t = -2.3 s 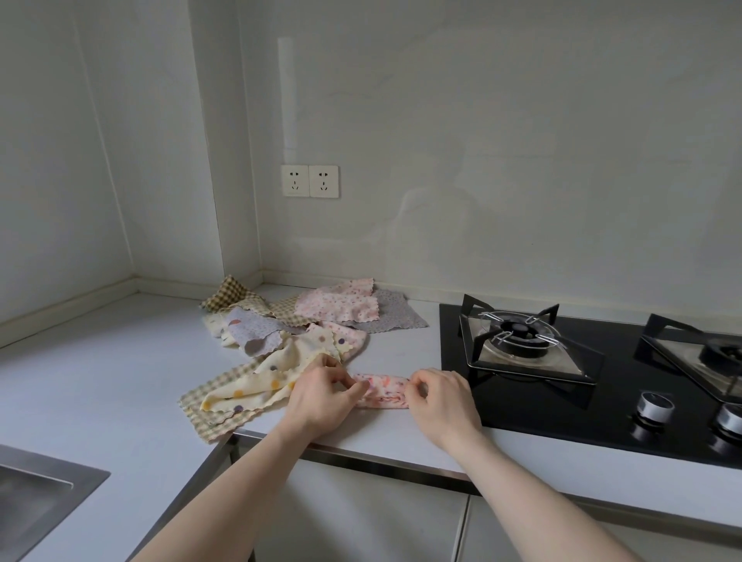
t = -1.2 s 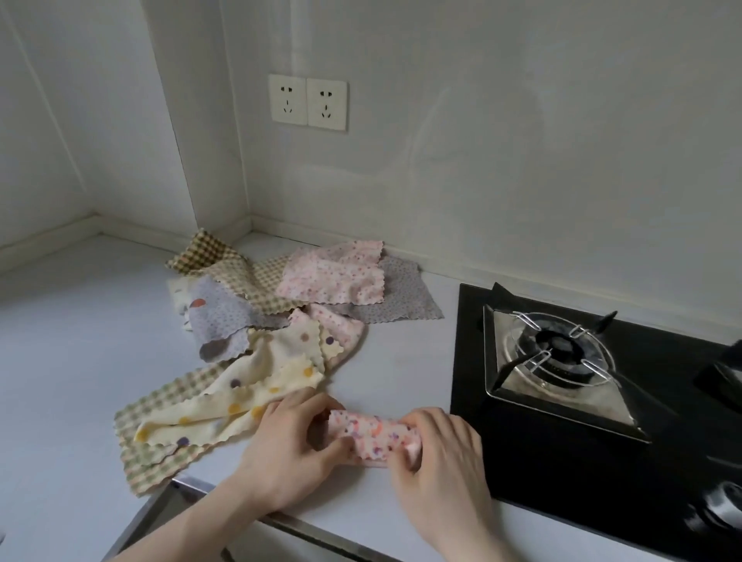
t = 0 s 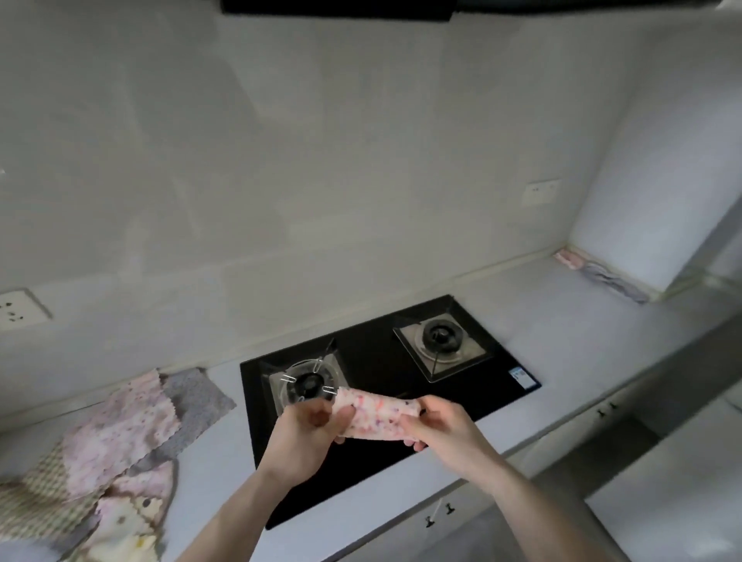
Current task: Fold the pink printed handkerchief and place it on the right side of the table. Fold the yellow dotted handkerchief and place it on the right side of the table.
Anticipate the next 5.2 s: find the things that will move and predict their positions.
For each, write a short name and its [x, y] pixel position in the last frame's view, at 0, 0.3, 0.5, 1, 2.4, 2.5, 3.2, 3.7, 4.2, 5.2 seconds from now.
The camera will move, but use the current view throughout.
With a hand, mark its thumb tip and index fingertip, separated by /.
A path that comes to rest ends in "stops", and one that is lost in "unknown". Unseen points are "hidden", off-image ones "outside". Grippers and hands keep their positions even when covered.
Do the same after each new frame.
pink printed handkerchief: [377, 416] [570, 384] [658, 370] [675, 322] [682, 293] [682, 292] [697, 286] [692, 289] hidden hidden
left hand: [352, 405]/[342, 435] [505, 376]/[499, 396] [580, 365]/[572, 386] [591, 317]/[584, 324] [611, 275]/[608, 275] [609, 275]/[607, 275] [608, 280]/[606, 280] [575, 303]/[563, 297] [532, 353]/[513, 344] outside
right hand: [399, 419]/[401, 415] [555, 395]/[551, 397] [629, 388]/[627, 393] [666, 348]/[662, 352] unknown

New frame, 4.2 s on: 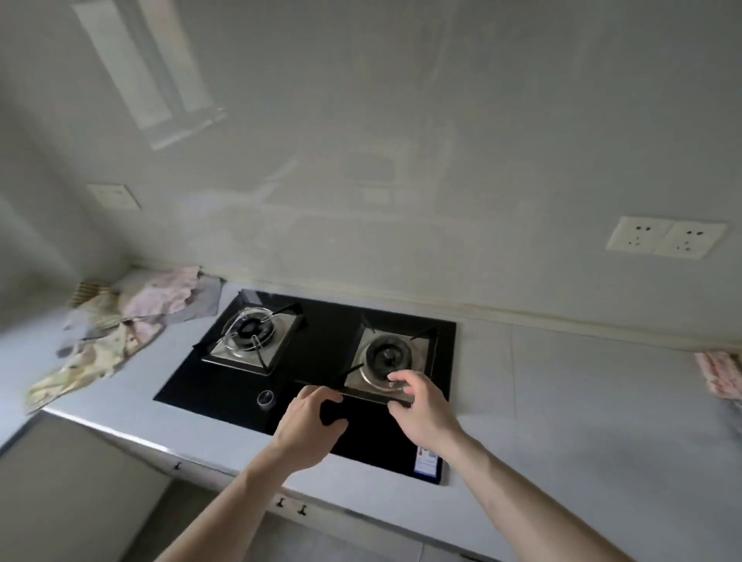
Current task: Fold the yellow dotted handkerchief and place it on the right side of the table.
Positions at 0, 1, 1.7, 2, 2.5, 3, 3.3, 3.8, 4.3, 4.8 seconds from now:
yellow dotted handkerchief: [90, 362] [90, 362] [90, 362] [84, 370] [48, 359] outside [18, 364] [80, 372] [139, 410] [154, 400]
left hand: [343, 421]/[342, 399] outside [22, 397]/[31, 387] [10, 400]/[34, 393] outside outside outside [18, 321]/[15, 329] [111, 366]/[101, 371] [103, 372]/[87, 381]
right hand: [392, 402]/[388, 377] [85, 404]/[79, 388] [82, 363]/[77, 349] [51, 369]/[51, 355] [34, 361]/[38, 346] outside outside [34, 340]/[45, 343] [140, 374]/[141, 368] [144, 386]/[148, 378]

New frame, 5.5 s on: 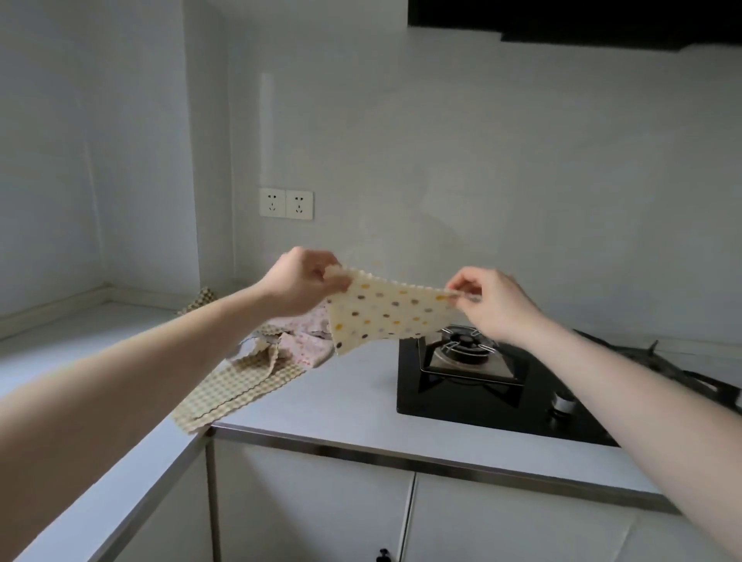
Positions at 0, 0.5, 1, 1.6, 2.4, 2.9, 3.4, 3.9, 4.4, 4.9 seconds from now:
yellow dotted handkerchief: [388, 311] [397, 431] [395, 410] [394, 413] [395, 409] [364, 417] [350, 415] [356, 415] [367, 416] [366, 409]
left hand: [349, 281]/[339, 283] [340, 429]/[326, 436] [330, 389]/[318, 401] [342, 391]/[338, 384] [335, 383]/[339, 378] [326, 378]/[336, 376] [330, 385]/[334, 370] [330, 383]/[336, 376] [335, 388]/[341, 381] [336, 394]/[332, 392]
right hand: [452, 298]/[448, 297] [459, 429]/[452, 429] [440, 376]/[435, 370] [437, 384]/[453, 373] [415, 363]/[425, 361] [348, 376]/[358, 360] [348, 409]/[354, 399] [369, 411]/[356, 409] [384, 389]/[381, 384] [369, 394]/[374, 373]

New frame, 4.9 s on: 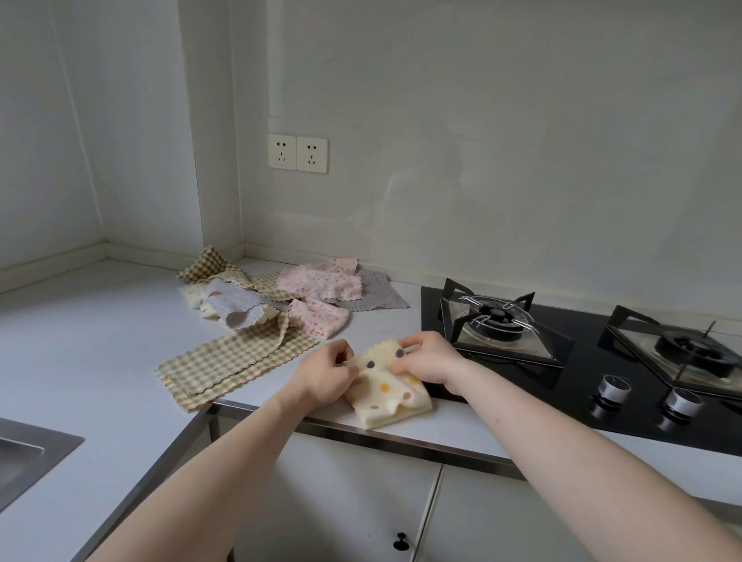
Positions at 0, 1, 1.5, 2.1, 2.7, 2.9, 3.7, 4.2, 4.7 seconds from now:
yellow dotted handkerchief: [386, 387] [369, 378] [371, 359] [362, 357] [365, 356] [362, 354] [473, 240] [728, 215] outside
left hand: [353, 372]/[349, 369] [354, 361]/[357, 350] [348, 359]/[358, 350] [329, 360]/[349, 351] [358, 358]/[344, 349] [353, 353]/[341, 348] [446, 207]/[448, 220] [681, 185]/[661, 207] outside
right hand: [391, 372]/[396, 348] [393, 351]/[380, 350] [408, 349]/[390, 348] [384, 370]/[373, 365] [379, 361]/[382, 355] [380, 362]/[383, 358] [500, 259]/[491, 263] outside outside

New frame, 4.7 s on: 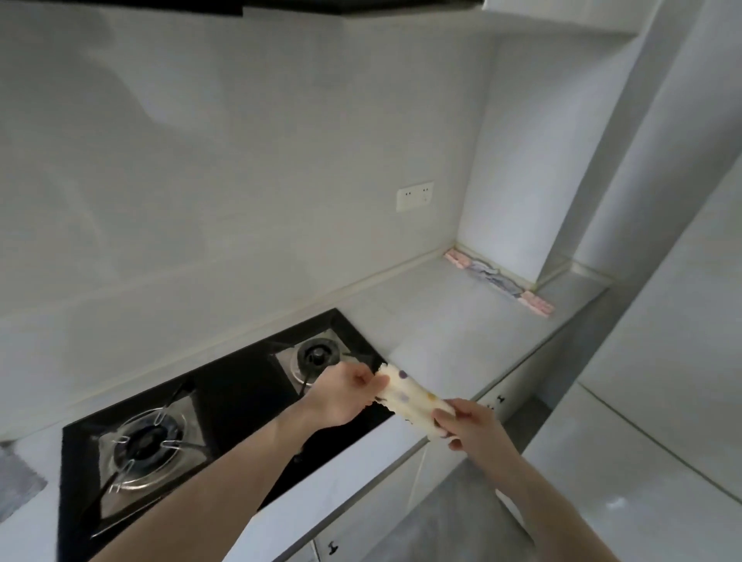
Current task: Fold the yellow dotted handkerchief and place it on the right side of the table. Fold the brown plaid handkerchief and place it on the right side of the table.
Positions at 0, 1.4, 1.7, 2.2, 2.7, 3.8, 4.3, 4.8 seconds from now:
yellow dotted handkerchief: [413, 401] [472, 292] [467, 279] [459, 266] [449, 257] hidden hidden hidden
left hand: [386, 374]/[374, 396] [413, 294]/[412, 296] [422, 279]/[423, 281] [419, 273]/[420, 274] [412, 285]/[410, 286] [341, 433]/[331, 427] outside outside
right hand: [437, 417]/[433, 420] [479, 302]/[481, 302] [475, 287]/[477, 287] [465, 276]/[465, 276] [457, 268]/[458, 265] [366, 381]/[348, 362] [220, 489]/[184, 467] outside

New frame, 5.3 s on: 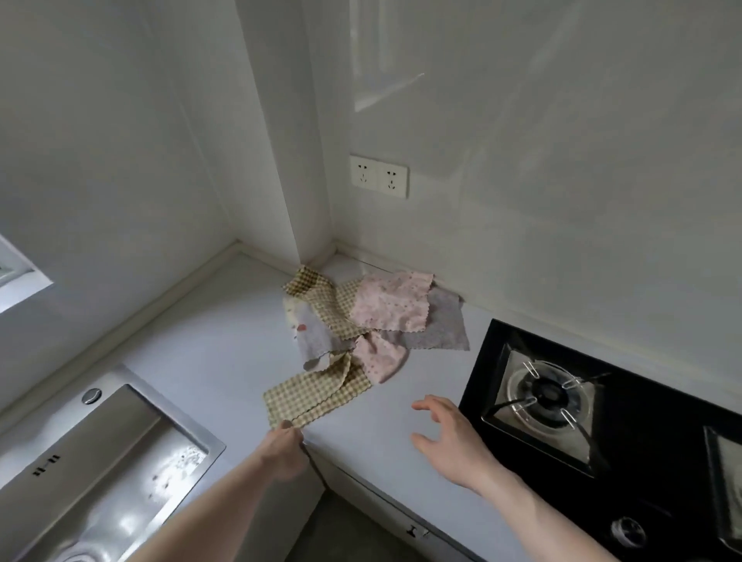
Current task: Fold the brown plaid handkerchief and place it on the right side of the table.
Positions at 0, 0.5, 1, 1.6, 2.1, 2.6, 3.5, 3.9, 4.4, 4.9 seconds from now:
brown plaid handkerchief: [315, 392] [306, 397] [305, 401] [318, 393] [376, 397] [401, 394] [403, 401] [376, 440] [401, 429] [424, 416]
left hand: [291, 452]/[298, 454] [285, 386]/[291, 390] [294, 365]/[304, 368] [314, 346]/[323, 358] [342, 348]/[332, 355] [397, 361]/[382, 377] [360, 399]/[354, 408] [378, 451]/[378, 449] [364, 417]/[364, 415] [381, 389]/[375, 395]
right hand: [416, 433]/[413, 406] [374, 434]/[379, 408] [319, 412]/[334, 376] [302, 402]/[315, 393] [381, 369]/[383, 380] [428, 396]/[423, 405] [441, 430]/[442, 440] [378, 478]/[404, 443] [437, 462]/[433, 474] [449, 422]/[451, 425]

